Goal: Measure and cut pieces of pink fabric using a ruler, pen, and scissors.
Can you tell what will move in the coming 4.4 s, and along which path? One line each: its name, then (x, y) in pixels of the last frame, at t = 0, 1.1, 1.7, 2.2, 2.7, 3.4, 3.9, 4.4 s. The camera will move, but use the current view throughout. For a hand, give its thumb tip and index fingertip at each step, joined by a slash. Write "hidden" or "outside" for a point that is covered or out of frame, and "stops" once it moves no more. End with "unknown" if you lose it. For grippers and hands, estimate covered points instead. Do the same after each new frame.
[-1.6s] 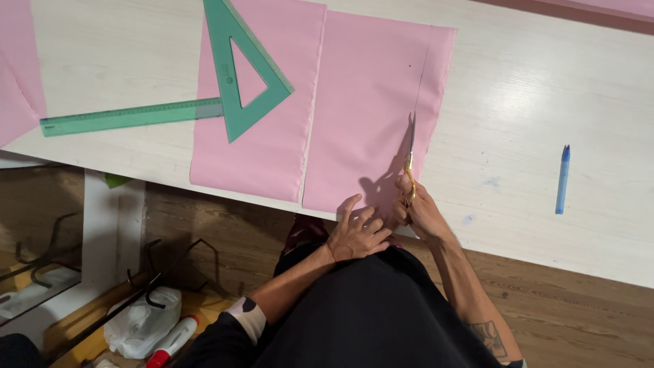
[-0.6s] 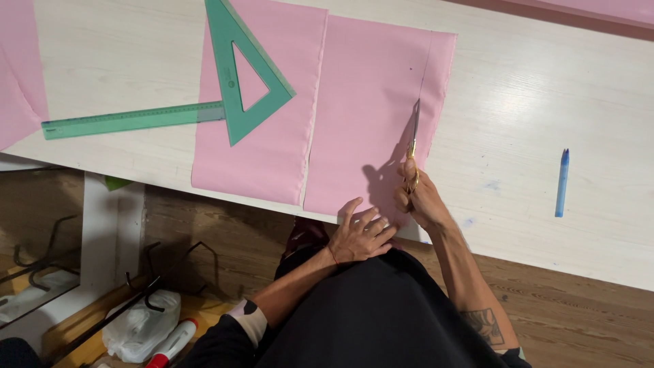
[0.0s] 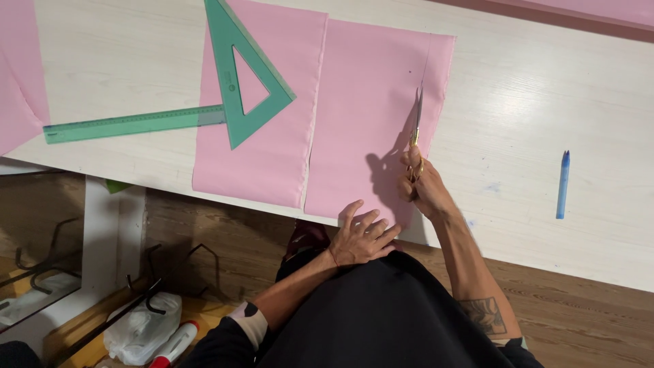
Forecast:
gold-handled scissors: (415, 138) (422, 104) (425, 87) (430, 68) (441, 46) (509, 161) (524, 160) (524, 160)
pink fabric rectangle with pen mark: (370, 125) (373, 121) (372, 118) (373, 117) (368, 117) (356, 132) stops
narrow pink fabric strip: hidden hidden hidden hidden hidden (428, 132) (411, 224) (382, 312)
left hand: (396, 253)/(396, 226) (397, 252)/(400, 224) (397, 252)/(400, 223) (398, 252)/(401, 224) (396, 250)/(399, 223) (422, 192)/(428, 163) (424, 222)/(404, 198) (381, 309)/(380, 304)
right hand: (417, 146)/(406, 168) (424, 116)/(410, 138) (428, 99)/(413, 123) (433, 82)/(414, 106) (437, 57)/(421, 83) (502, 189)/(515, 174) (429, 236)/(427, 207) (397, 281)/(376, 287)

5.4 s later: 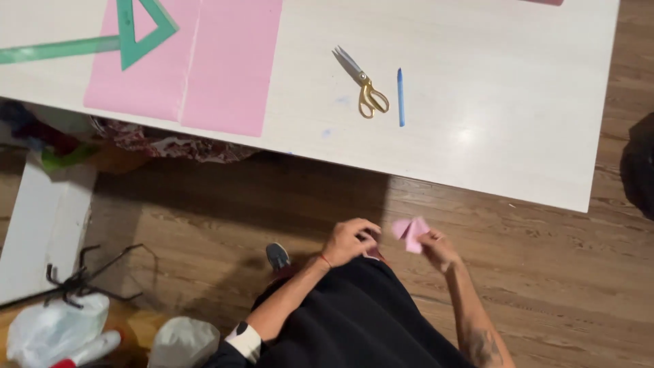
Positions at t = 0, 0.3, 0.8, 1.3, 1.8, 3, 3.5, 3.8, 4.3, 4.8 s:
pink fabric rectangle with pen mark: (231, 63) (231, 63) (231, 63) (231, 63) (231, 63) (286, 82) (260, 53) (191, 49) (209, 60) (233, 50)
pink fabric rectangle with frayed edge: (143, 56) (143, 56) (143, 56) (143, 56) (143, 56) (143, 56) (143, 56) (139, 32) (158, 29) (180, 47)
narrow pink fabric strip: (412, 232) (379, 206) (289, 173) (124, 125) outside outside stops
green set square: (141, 22) (141, 22) (141, 22) (141, 22) (141, 22) outside outside outside stops
green straight ruler: (56, 50) (56, 50) (56, 50) (56, 50) (56, 50) (23, 18) outside (22, 21) stops
left hand: (370, 242)/(375, 230) (381, 234)/(363, 198) (267, 203)/(266, 193) (53, 125)/(53, 127) outside (180, 68)/(181, 41) (147, 38)/(139, 21) (167, 71)/(167, 52) (194, 92)/(195, 70) (218, 23)/outside
right hand: (415, 237)/(411, 229) (389, 210)/(384, 200) (324, 161)/(338, 157) (228, 116)/(221, 110) (158, 49)/(159, 44) (304, 118)/(329, 123) (283, 93)/(298, 89) (233, 85)/(250, 84) (241, 97)/(273, 88) (273, 65)/(276, 54)

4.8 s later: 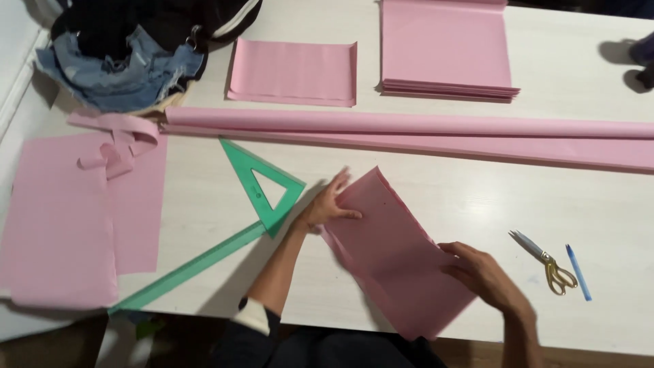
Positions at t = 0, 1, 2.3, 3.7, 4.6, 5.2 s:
pink fabric rectangle with pen mark: (399, 254) (397, 212) (305, 54) stops
pink fabric rectangle with frayed edge: (342, 256) (388, 229) (307, 70) hidden hidden hidden
pink fabric piece with curled end: (61, 223) (61, 223) (61, 223) (61, 223) (234, 200) (347, 235)
left hand: (360, 215)/(343, 168) (335, 192)/(329, 179) (186, 158)/(178, 149) (228, 217)/(216, 209) (281, 245)/(280, 227) (392, 281)/(375, 257)
right hand: (445, 266)/(437, 250) (467, 212)/(464, 200) (367, 114)/(371, 108) (348, 263)/(345, 252) (401, 297)/(398, 289) (421, 293)/(420, 275)

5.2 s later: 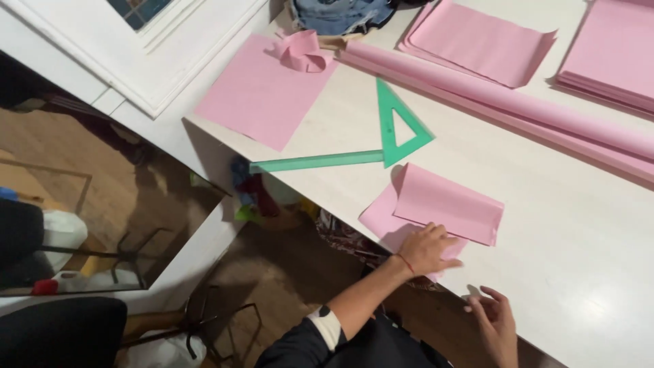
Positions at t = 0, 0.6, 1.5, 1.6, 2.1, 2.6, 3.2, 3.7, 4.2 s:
pink fabric piece with curled end: (434, 213) (428, 226) (441, 217) (438, 217) (449, 224) (458, 222) (458, 226) (460, 225) (466, 227)
left hand: (456, 270)/(450, 243) (444, 273)/(455, 218) (443, 238)/(470, 188) (443, 238)/(470, 188) (456, 246)/(474, 193) (466, 242)/(478, 202) (462, 226)/(484, 199) (463, 226)/(484, 198) (472, 229)/(494, 202)
right hand: (476, 303)/(484, 290) (472, 307)/(468, 301) (470, 303)/(470, 299) (469, 303)/(470, 299) (470, 306)/(477, 299) (460, 305)/(473, 295) (453, 313)/(468, 303) (462, 322)/(472, 311) (544, 344)/(551, 339)

